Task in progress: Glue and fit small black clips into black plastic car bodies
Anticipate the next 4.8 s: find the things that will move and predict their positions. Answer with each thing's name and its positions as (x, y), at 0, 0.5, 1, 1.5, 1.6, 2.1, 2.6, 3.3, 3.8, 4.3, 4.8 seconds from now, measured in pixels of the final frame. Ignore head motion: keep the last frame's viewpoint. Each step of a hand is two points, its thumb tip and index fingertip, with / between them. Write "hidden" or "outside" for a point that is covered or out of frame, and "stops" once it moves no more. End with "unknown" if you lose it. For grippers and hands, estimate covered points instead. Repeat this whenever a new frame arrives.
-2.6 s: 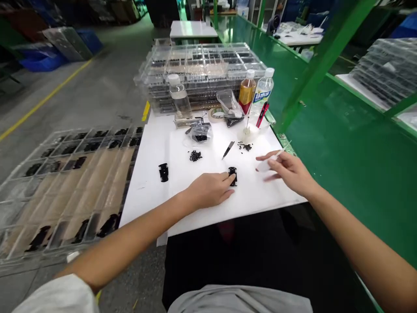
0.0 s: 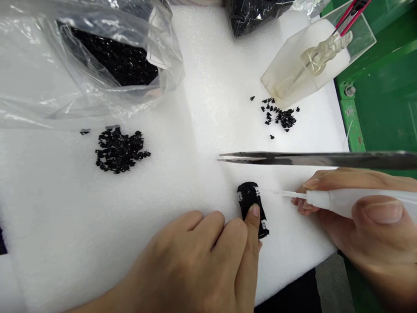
white glue bottle with thin nozzle: (355, 203) (354, 201) outside (350, 90) (353, 88) (345, 97) stops
metal tweezers: (323, 159) (323, 159) (323, 159) (323, 159) (323, 159) (289, 160) (185, 168) (188, 190) (184, 186) (181, 193) (188, 202)
black plastic car body: (252, 210) (252, 210) (255, 207) (244, 213) (247, 216) (248, 219) (247, 245) (244, 250) (247, 249) (248, 247) (240, 254)
left hand: (245, 230)/(254, 222) (244, 235)/(251, 226) (243, 237)/(257, 220) (243, 251)/(255, 224) (243, 253)/(253, 224) (247, 259)/(233, 243) (245, 290)/(222, 308) outside outside (258, 312)/(231, 310) (255, 296)/outside
right hand: (336, 206)/(314, 192) (336, 201)/(314, 193) outside (357, 75)/(353, 82) (359, 78)/(357, 84) unknown

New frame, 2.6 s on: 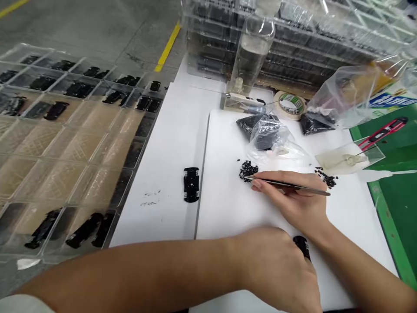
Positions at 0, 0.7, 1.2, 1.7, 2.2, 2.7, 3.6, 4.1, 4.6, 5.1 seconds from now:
metal tweezers: (289, 185) (295, 194) (293, 192) (291, 194) (294, 199) (292, 197) (290, 188) (286, 196) (285, 199) (281, 203)
left hand: (301, 282)/(282, 290) (315, 302)/(287, 298) (325, 312)/(288, 295) (313, 296)/(290, 293) (310, 286)/(291, 294) (309, 289)/(292, 297) (309, 292)/(290, 294) (309, 291)/(290, 294) (307, 292)/(287, 292) (304, 292)/(293, 297)
right hand: (258, 184)/(257, 176) (259, 187)/(255, 181) (257, 187)/(254, 180) (256, 189)/(250, 181) (259, 188)/(255, 184) (260, 186)/(253, 183) (258, 184)/(253, 177) (254, 190)/(247, 184) (253, 195)/(246, 191) (250, 199)/(243, 197)

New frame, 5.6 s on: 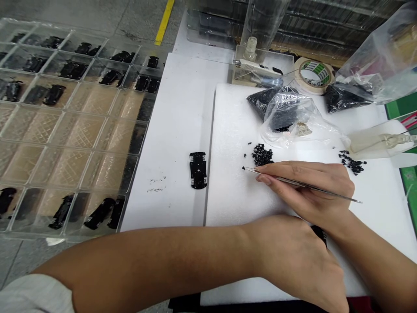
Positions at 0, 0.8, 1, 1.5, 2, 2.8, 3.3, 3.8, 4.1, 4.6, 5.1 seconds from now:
metal tweezers: (303, 185) (305, 189) (293, 180) (292, 186) (290, 184) (307, 185) outside (400, 301) (396, 300) (399, 287) (399, 292)
small black clip: (244, 168) (237, 163) (237, 163) (237, 163) (237, 163) (243, 161) (319, 223) (312, 226) (311, 226) (316, 227) (315, 227)
left hand: (319, 277)/(310, 285) (318, 274)/(307, 282) (318, 273)/(306, 281) (324, 286)/(307, 290) (322, 282)/(307, 291) (322, 285)/(306, 290) (316, 258)/(309, 260) (316, 264)/(311, 268) (313, 266)/(310, 273) (314, 262)/(312, 262) (314, 265)/(311, 271)
right hand: (266, 180)/(261, 174) (263, 177)/(258, 171) (258, 174)/(255, 169) (256, 176)/(251, 172) (255, 174)/(250, 171) (267, 172)/(262, 168) (342, 253)/(362, 251) (330, 254)/(345, 245) (329, 255)/(339, 244) (335, 250)/(346, 242) (332, 250)/(344, 242)

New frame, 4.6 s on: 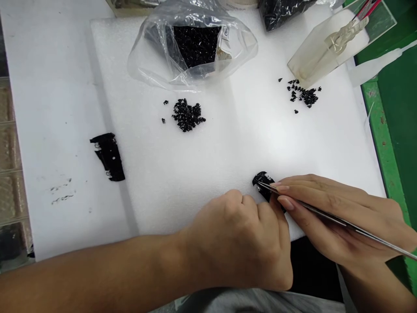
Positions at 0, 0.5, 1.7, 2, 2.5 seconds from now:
metal tweezers: (340, 222) (340, 227) (341, 201) (340, 202) (337, 156)
left hand: (267, 219)/(266, 219) (267, 222)/(265, 228) (266, 221)/(271, 207) stops
right hand: (285, 200)/(283, 190) (283, 201)/(282, 191) (286, 190)/(286, 180) (285, 190)/(283, 180) (282, 167)/(276, 159)

